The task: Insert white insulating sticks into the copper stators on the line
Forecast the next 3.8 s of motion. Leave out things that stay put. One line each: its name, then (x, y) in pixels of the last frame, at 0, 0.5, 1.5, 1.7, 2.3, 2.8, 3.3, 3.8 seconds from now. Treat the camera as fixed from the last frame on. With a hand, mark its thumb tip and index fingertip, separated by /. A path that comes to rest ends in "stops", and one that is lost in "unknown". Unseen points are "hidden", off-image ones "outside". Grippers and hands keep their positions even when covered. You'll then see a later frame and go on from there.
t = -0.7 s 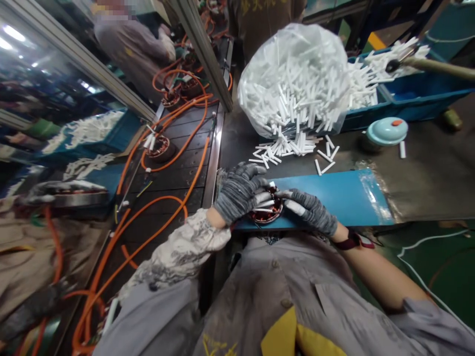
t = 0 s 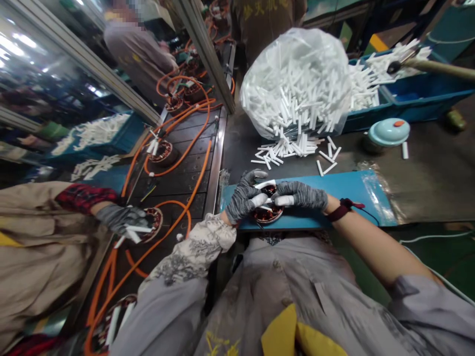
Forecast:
copper stator with orange cable: (266, 203) (269, 202) (269, 202) (258, 195) stops
white insulating stick: hidden hidden hidden hidden hidden hidden (304, 142) (293, 190)
left hand: (266, 196)/(271, 193) (271, 200)/(270, 185) (261, 227)/(263, 188) (257, 212)/(257, 187) (264, 212)/(265, 189) (272, 210)/(265, 188) (271, 211)/(266, 189) (272, 211)/(268, 192)
right hand: (275, 204)/(266, 202) (276, 203)/(270, 202) (286, 225)/(277, 216) (269, 217)/(269, 201) (277, 194)/(283, 214) (299, 153)/(301, 148) (297, 158)/(296, 150) (291, 192)/(289, 187)

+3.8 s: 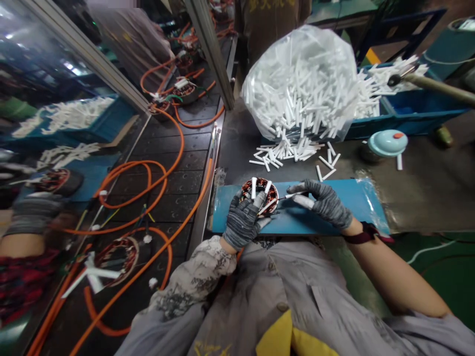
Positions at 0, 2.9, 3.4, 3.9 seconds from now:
copper stator with orange cable: (260, 198) (145, 230) stops
right hand: (292, 197)/(289, 191) (303, 212)/(291, 209) (300, 215)/(288, 212) (299, 214)/(291, 210)

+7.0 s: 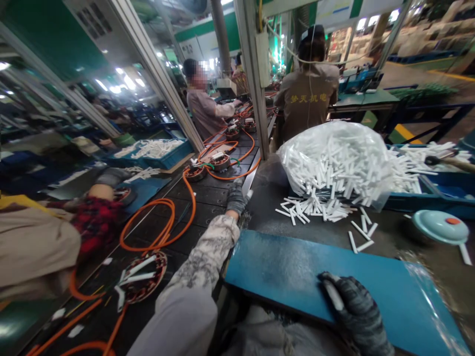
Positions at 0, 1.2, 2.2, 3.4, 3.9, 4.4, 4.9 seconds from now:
copper stator with orange cable: (196, 171) (196, 171) (196, 171) (213, 176) (222, 204) (233, 229) (264, 277)
left hand: (249, 191)/(243, 180) (202, 186)/(199, 189) (137, 270)/(126, 286) (231, 179)/(227, 173) (237, 204)/(232, 195) (247, 230)/(247, 211) (267, 224)/(283, 214)
right hand: (336, 288)/(319, 280) (338, 287)/(317, 279) (336, 287)/(317, 278) (333, 287)/(322, 279) (332, 286)/(322, 277) (333, 287)/(320, 278) (299, 276)/(293, 264)

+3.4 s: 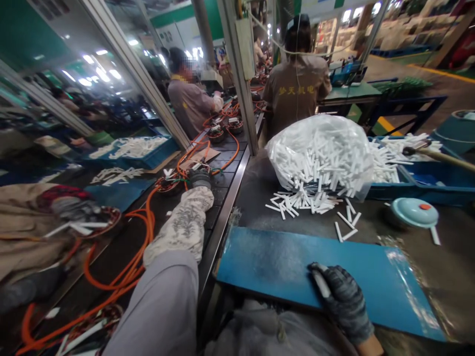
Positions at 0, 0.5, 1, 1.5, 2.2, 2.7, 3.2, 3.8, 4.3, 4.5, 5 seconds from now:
copper stator with orange cable: (199, 175) (208, 205) (217, 231) (248, 281) (272, 303) (288, 296) (309, 314) (307, 297) (297, 295) (299, 296) (310, 299)
left hand: (219, 177)/(216, 171) (227, 202)/(222, 194) (238, 228)/(237, 209) (256, 221)/(272, 210) (202, 240)/(201, 231) (265, 254)/(267, 244) (272, 248)/(279, 234) (280, 250)/(279, 248) (279, 252)/(278, 250) (279, 256)/(277, 258) (297, 271)/(279, 260)
right hand: (321, 276)/(311, 270) (320, 276)/(311, 268) (321, 276)/(309, 269) (288, 269)/(282, 258) (285, 266)/(280, 261) (297, 271)/(289, 260) (301, 261)/(291, 251) (300, 264)/(288, 251) (282, 260)/(280, 261) (288, 260)/(280, 256) (294, 264)/(291, 242)

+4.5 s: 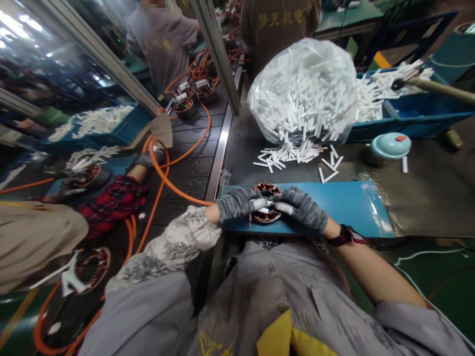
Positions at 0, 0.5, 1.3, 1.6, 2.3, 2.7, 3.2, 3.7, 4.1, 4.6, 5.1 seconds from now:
left hand: (265, 201)/(265, 204) (282, 210)/(267, 206) (278, 210)/(275, 204) (276, 209)/(281, 203) (264, 192)/(262, 188) (266, 194)/(264, 192) (271, 199)/(266, 188) (275, 194)/(274, 186) (275, 213)/(278, 203) (271, 202)/(272, 196) (269, 206)/(276, 201)
right hand: (273, 203)/(267, 202) (279, 205)/(276, 189) (280, 205)/(278, 190) (280, 206)/(280, 191) (271, 206)/(263, 198) (277, 209)/(272, 199) (278, 195)/(274, 188) (283, 212)/(272, 204) (284, 207)/(274, 206) unknown

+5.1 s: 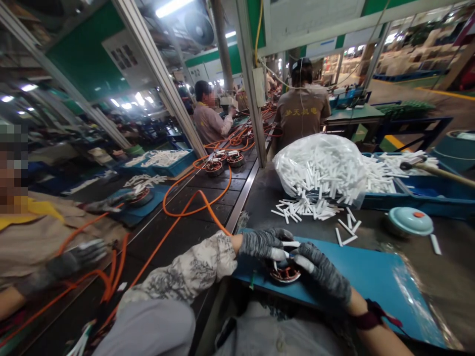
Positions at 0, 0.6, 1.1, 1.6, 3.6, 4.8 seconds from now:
copper stator with orange cable: (284, 263) (285, 264) (283, 265) (284, 264) (285, 251) (280, 230)
left hand: (285, 258)/(292, 255) (288, 260)/(295, 246) (292, 261)/(294, 251) (306, 267)/(306, 255) (291, 273)/(293, 253) (289, 246)/(291, 230)
right hand: (293, 257)/(284, 248) (294, 258)/(290, 254) (294, 255)/(288, 247) (308, 255)/(304, 250) (333, 244)/(328, 244) (315, 232)/(312, 229)

